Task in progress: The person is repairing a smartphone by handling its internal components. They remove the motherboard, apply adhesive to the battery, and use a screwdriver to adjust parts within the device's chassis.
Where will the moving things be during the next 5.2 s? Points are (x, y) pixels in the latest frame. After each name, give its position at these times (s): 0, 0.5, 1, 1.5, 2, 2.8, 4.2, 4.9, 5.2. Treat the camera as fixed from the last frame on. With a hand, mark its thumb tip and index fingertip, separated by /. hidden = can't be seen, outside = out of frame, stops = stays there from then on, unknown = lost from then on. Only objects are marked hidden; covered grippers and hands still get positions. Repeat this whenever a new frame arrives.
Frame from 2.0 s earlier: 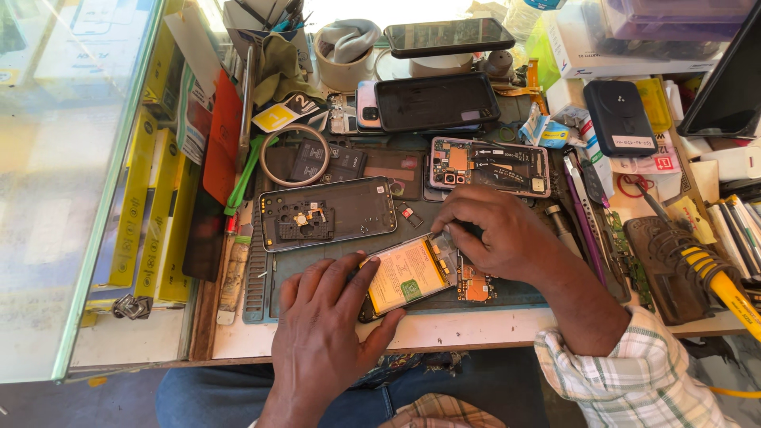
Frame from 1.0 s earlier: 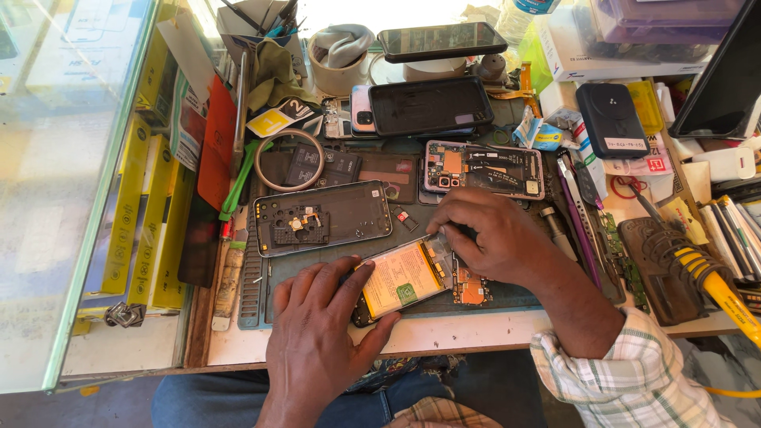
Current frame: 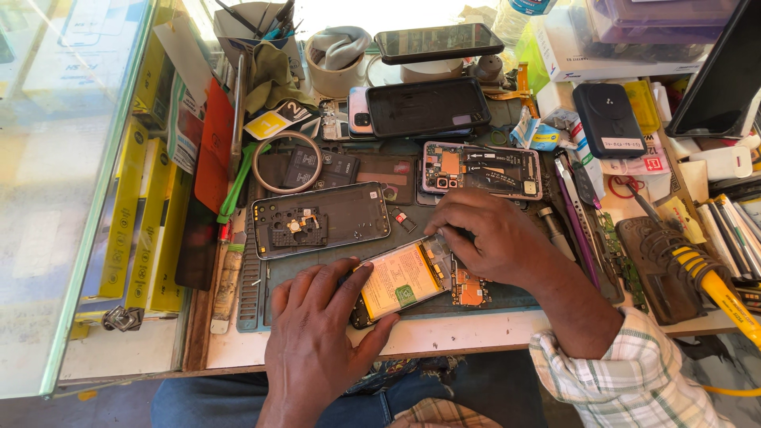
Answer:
left hand: (391, 317)/(363, 267) (390, 318)/(361, 266) (390, 318)/(361, 267) (387, 321)/(358, 267) (389, 323)/(359, 269) (393, 319)/(362, 267) (400, 313)/(388, 303) (401, 299)/(373, 294) (400, 300)/(381, 294)
right hand: (443, 235)/(436, 228) (443, 235)/(436, 230) (443, 235)/(435, 231) (442, 235)/(434, 231) (445, 235)/(437, 231) (446, 235)/(439, 230) (458, 241)/(450, 228) (447, 255)/(439, 240) (448, 254)/(439, 239)

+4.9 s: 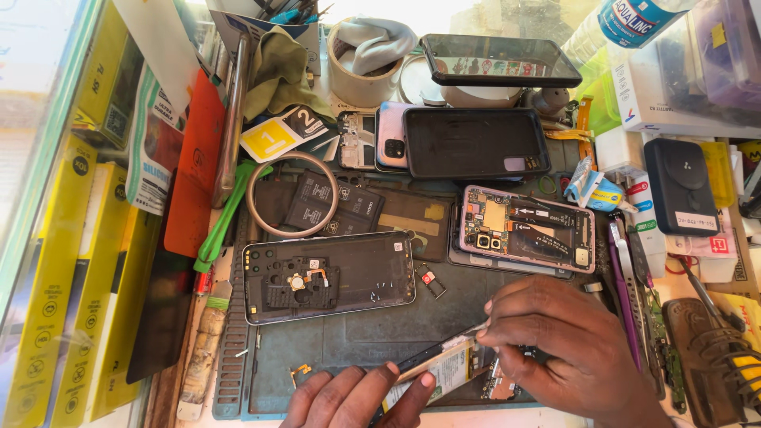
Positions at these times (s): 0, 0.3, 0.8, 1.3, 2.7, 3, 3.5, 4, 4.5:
phone chassis with yellow battery: (438, 369) (437, 370) (432, 371) (436, 370) (386, 363) (382, 361) (399, 378) stops
left hand: (423, 377)/(391, 373) (422, 379)/(402, 377) (418, 384)/(418, 376) (419, 391)/(422, 375) (374, 417)/(361, 355) (372, 409)/(357, 352) outside/(349, 370) outside unknown
right hand: (494, 347)/(490, 333) (496, 346)/(492, 332) (485, 349)/(482, 340) (494, 339)/(492, 324) (548, 290)/(544, 273) (532, 306)/(527, 291) (518, 337)/(519, 320) (519, 366)/(521, 349) (513, 378)/(513, 361)

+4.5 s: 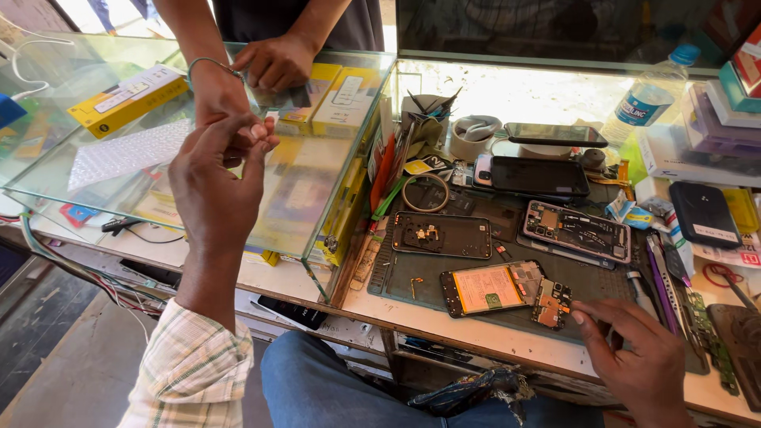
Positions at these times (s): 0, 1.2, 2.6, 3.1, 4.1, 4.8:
small gold flex cable: (414, 285) (414, 285) (414, 285) (414, 285) (414, 285) (434, 319)
small gold flex cable: hidden (479, 349) (473, 354) (463, 352) (462, 323) (464, 326)
left hand: (262, 138)/(254, 119) (466, 330)/(464, 345) (465, 343)/(464, 348) (454, 337)/(450, 348) (407, 280)/(408, 263) (421, 292)/(417, 288)
right hand: (581, 317)/(581, 306) (490, 361)/(491, 337) (481, 363)/(483, 349) (474, 365)/(480, 352) (472, 338)/(476, 331) (474, 341)/(479, 334)

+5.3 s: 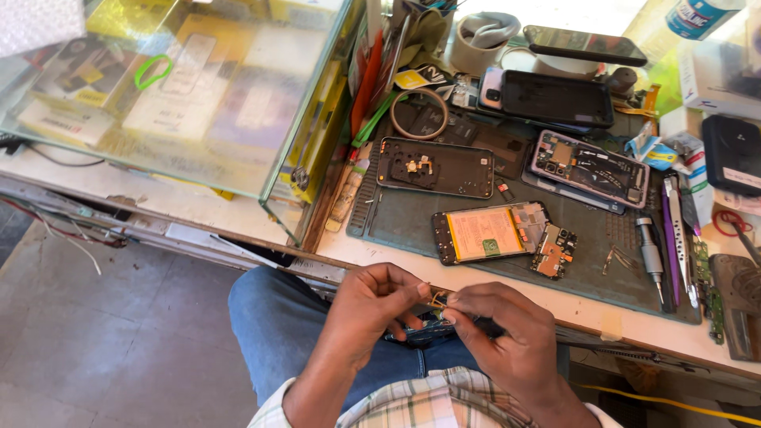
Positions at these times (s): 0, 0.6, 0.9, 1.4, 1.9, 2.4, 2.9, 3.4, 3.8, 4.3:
small gold flex cable: (430, 298) (435, 303) (438, 298) (436, 304) (441, 315) (443, 316) (446, 318) (448, 319) (435, 302) (431, 293)
small gold flex cable: (440, 303) (443, 307) (446, 306) (443, 311) (445, 314) (448, 317) (451, 320) (454, 323) (445, 311) (440, 305)
left hand: (424, 287)/(419, 291) (429, 289)/(428, 297) (422, 298)/(428, 299) (426, 303)/(433, 308) (435, 313)/(440, 311) (445, 326)/(451, 314) (442, 326)/(448, 314) (436, 319)/(438, 312) (424, 301)/(431, 304) (420, 296)/(428, 297)
right hand: (450, 315)/(457, 304) (450, 319)/(458, 305) (455, 319)/(463, 307) (450, 324)/(456, 311) (455, 319)/(452, 300) (466, 320)/(461, 307) (467, 319)/(463, 310) (467, 314)/(454, 304) (468, 312)/(457, 298) (454, 323)/(453, 305)

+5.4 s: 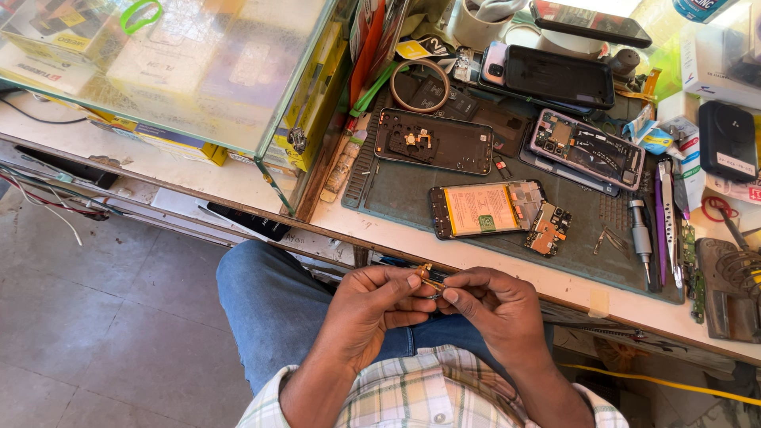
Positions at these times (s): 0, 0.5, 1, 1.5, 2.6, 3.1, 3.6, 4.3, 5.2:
small gold flex cable: (426, 271) (427, 269) (429, 270) (428, 271) (427, 266) (387, 193) stops
small gold flex cable: (434, 283) (437, 283) (438, 283) (437, 282) (442, 276) (493, 245) (486, 250) (495, 279) (507, 261)
left hand: (410, 273)/(422, 278) (414, 274)/(423, 275) (418, 276)/(425, 275) (416, 274)/(424, 280) (412, 263)/(421, 267) (385, 183)/(381, 181) (473, 256)/(474, 249) (483, 259)/(488, 251) (501, 256)/(516, 246)
right hand: (454, 296)/(449, 282) (450, 301)/(449, 284) (450, 299)/(450, 283) (450, 298)/(451, 284) (466, 292)/(465, 278) (512, 261)/(510, 248) (499, 277)/(500, 267) (511, 282)/(520, 278) (510, 279)/(513, 266)

